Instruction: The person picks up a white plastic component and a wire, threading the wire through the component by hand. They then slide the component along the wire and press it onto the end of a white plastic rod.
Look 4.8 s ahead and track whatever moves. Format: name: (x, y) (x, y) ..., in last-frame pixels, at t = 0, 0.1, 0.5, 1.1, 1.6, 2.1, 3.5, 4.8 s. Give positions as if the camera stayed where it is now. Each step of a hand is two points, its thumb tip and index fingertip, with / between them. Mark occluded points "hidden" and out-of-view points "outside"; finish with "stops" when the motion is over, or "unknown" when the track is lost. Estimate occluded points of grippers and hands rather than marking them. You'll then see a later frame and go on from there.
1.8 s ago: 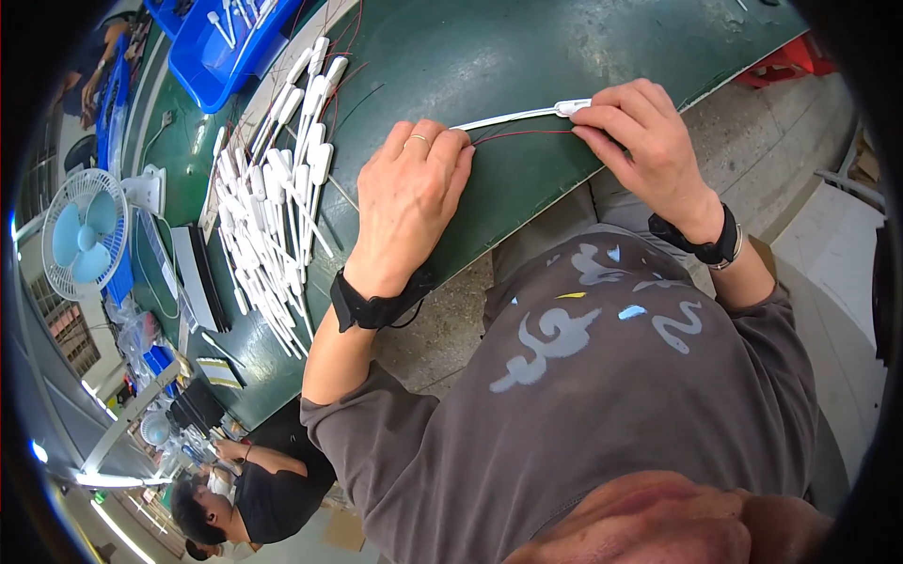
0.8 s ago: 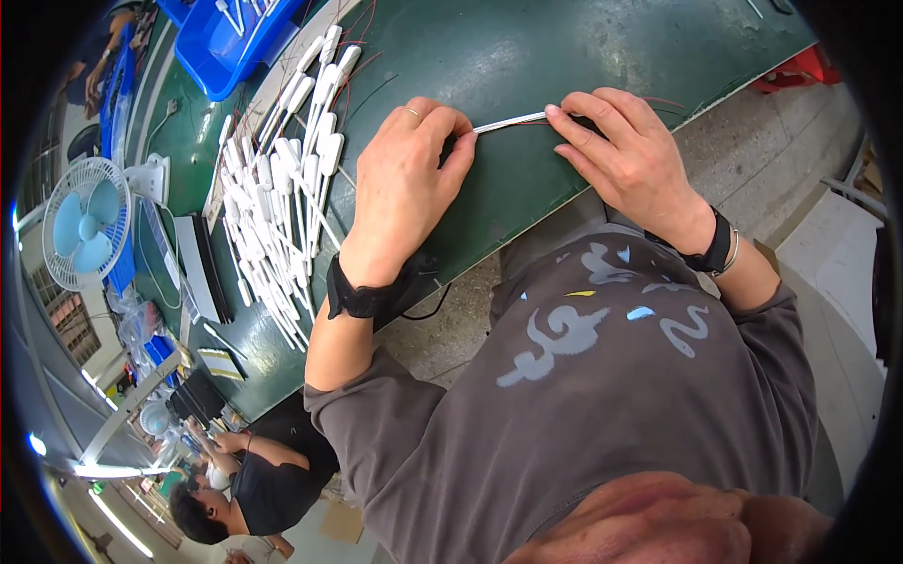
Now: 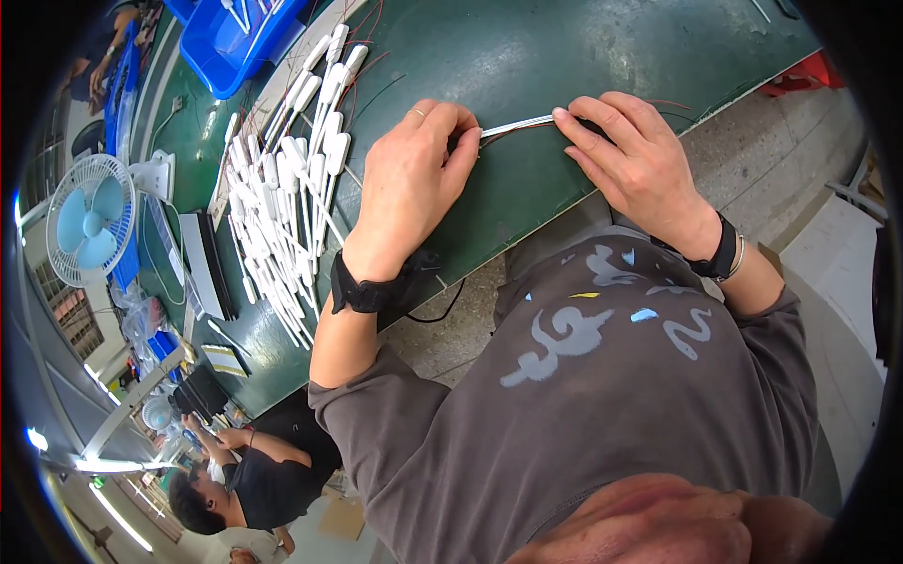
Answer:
white plastic stem with open oval head: (519, 124) (519, 124) (520, 124) (522, 124) (522, 123) (521, 124) (535, 120) (542, 118)
thin red and black wire: (533, 127) (533, 127) (534, 132) (536, 137) (539, 129) (543, 122) (546, 128) (582, 137)
left hand: (472, 138)/(465, 134) (475, 147)/(468, 141) (479, 154)/(476, 146) (483, 152)/(476, 145) (477, 144)/(472, 138) (472, 138)/(470, 138) (491, 163)/(515, 125) (498, 161)/(511, 144)
right hand: (587, 149)/(564, 114) (588, 150)/(564, 114) (586, 151)/(565, 115) (586, 151)/(565, 114) (586, 153)/(564, 116) (575, 172)/(545, 126) (594, 159)/(578, 125) (631, 133)/(638, 123)

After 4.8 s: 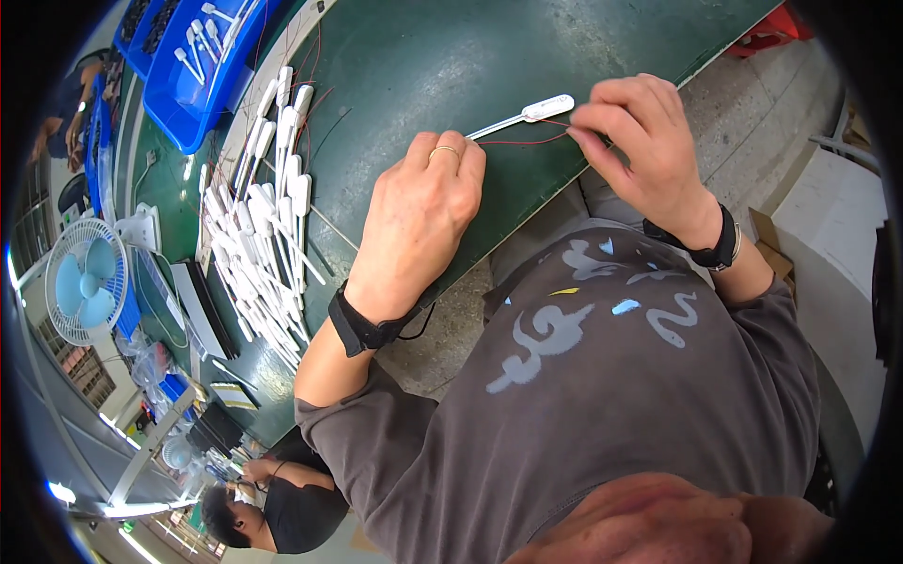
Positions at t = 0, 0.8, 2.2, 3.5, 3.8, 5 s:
thin red and black wire: (533, 142) (517, 126) (520, 129) (522, 125) (524, 123) (540, 130)
left hand: (453, 181)/(463, 162) (478, 165)/(464, 168) (454, 164)/(499, 132) (507, 132)/(498, 128) (505, 130)/(513, 117) (500, 132)/(514, 115)
right hand: (584, 129)/(589, 118) (563, 116)/(566, 110) (569, 130)/(553, 122) (565, 121)/(555, 110) (563, 116)/(559, 106) (560, 121)/(541, 84)

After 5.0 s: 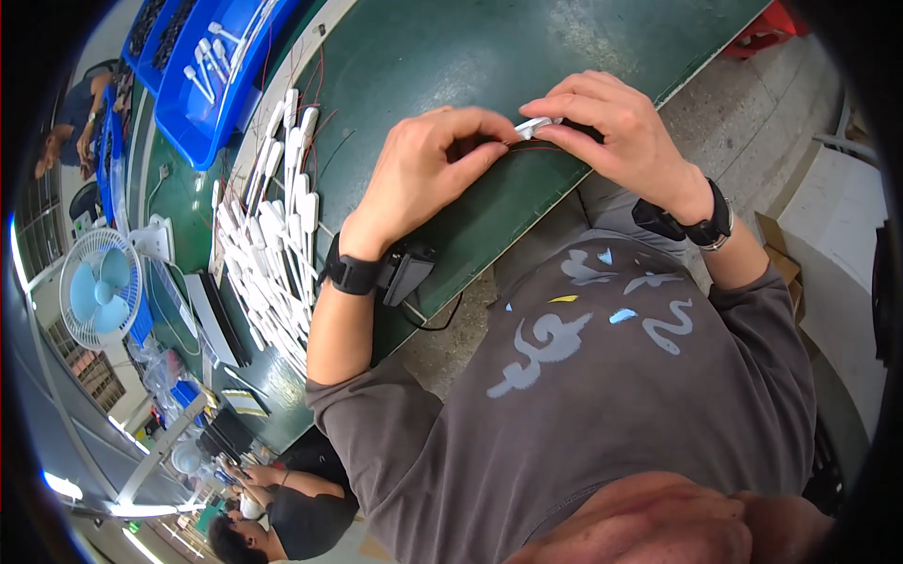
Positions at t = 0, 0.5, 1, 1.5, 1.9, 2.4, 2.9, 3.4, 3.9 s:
thin red and black wire: (532, 147) (518, 182) (525, 154) (532, 140) (536, 139) (537, 139) (537, 140) (531, 133) (554, 125)
left hand: (494, 150)/(507, 133) (497, 134)/(510, 117) (498, 136)/(511, 118) (517, 154)/(526, 137) (517, 150)/(526, 134) (518, 153)/(518, 131) (515, 148)/(517, 135) (505, 146)/(508, 133) (519, 143)/(524, 132)
right hand: (551, 137)/(531, 102) (553, 172)/(529, 75) (557, 164)/(539, 73) (561, 128)/(556, 116) (563, 130)/(560, 118) (564, 132)/(562, 124) (565, 137)/(558, 122) (557, 128)/(550, 104) (572, 114)/(570, 115)

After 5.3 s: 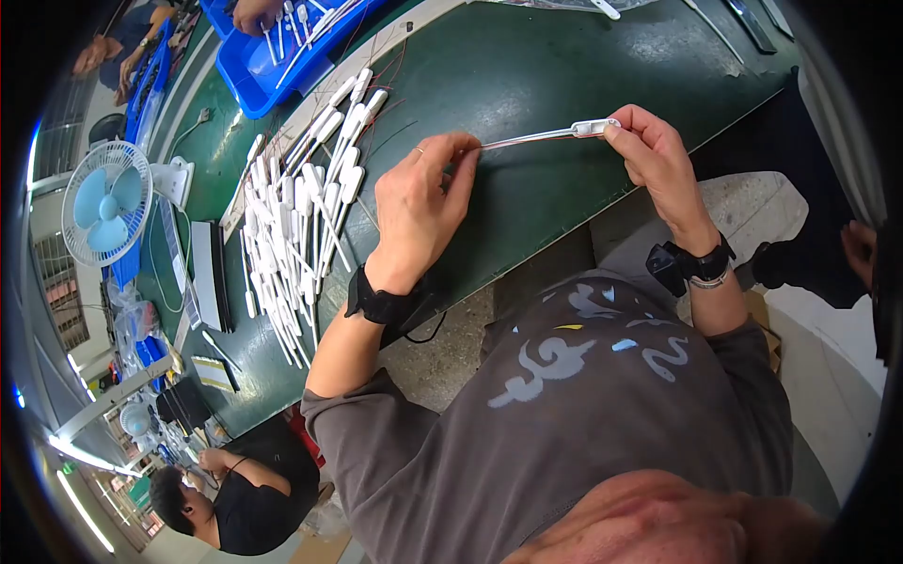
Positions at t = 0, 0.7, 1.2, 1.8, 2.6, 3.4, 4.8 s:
white plastic stem with open oval head: (533, 137) (534, 147) (539, 160) (537, 160) (537, 152) (537, 151) (530, 161)
thin red and black wire: (545, 140) (542, 149) (552, 157) (575, 154) (576, 145) (575, 147) (590, 151)
left hand: (472, 158)/(472, 147) (477, 162)/(487, 158) (496, 178)/(500, 170) (553, 161)/(553, 157) (564, 153)/(566, 158) (559, 153)/(567, 157) (568, 161)/(571, 158)
right hand: (606, 126)/(600, 136) (607, 129)/(604, 137) (603, 136)/(603, 144) (594, 139)/(596, 149) (589, 140)/(586, 145) (585, 152)/(580, 148) (599, 159)/(601, 149)

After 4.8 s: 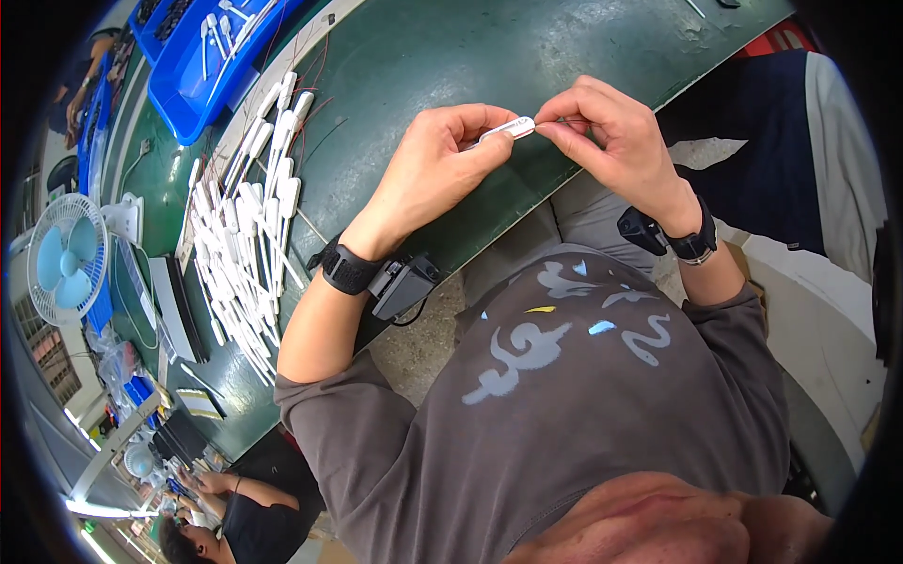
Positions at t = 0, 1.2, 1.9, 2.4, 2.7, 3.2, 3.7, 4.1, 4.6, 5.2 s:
left hand: (513, 138)/(517, 134) (516, 143)/(518, 148) (521, 143)/(520, 144) (523, 143)/(519, 148) (522, 143)/(517, 153) (525, 145)/(518, 160) (522, 145)/(518, 158) (516, 142)/(512, 149) stops
right hand: (549, 131)/(550, 121) (549, 127)/(538, 119) (553, 129)/(544, 123) (554, 128)/(544, 122) (551, 131)/(545, 126) (546, 141)/(542, 141) (545, 135)/(541, 132) (533, 132)/(534, 139) (546, 128)/(546, 124) (544, 131)/(546, 129)

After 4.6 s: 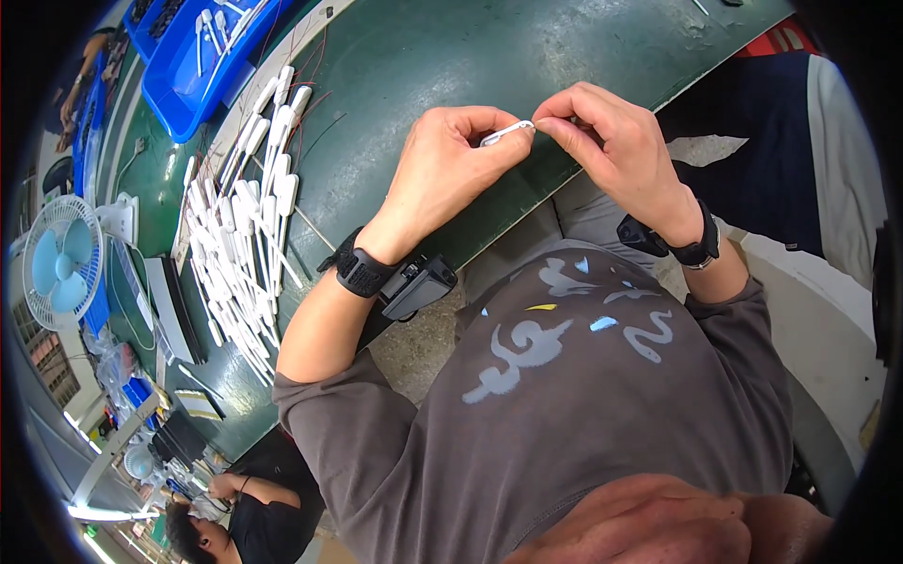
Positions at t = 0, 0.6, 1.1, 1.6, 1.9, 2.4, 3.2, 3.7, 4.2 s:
white plastic stem with open oval head: (468, 149) (468, 148) (458, 146) (471, 144) (474, 150) (466, 150) (486, 147) (477, 150) (496, 151)
thin red and black wire: (533, 124) (532, 123) (524, 118) (524, 121) (527, 127) (519, 127) (502, 147) (474, 157) (469, 166)
left hand: (522, 138)/(518, 143) (525, 135)/(519, 142) (515, 130)/(511, 134) (507, 129)/(521, 123) (517, 140)/(526, 124) (504, 150)/(512, 134) outside outside outside
right hand: (551, 124)/(551, 119) (549, 126)/(551, 124) (530, 123)/(532, 122) (534, 115)/(537, 123) (538, 120)/(542, 129) (536, 128)/(538, 131) (560, 127)/(559, 127) (561, 134)/(561, 130) (579, 140)/(577, 140)

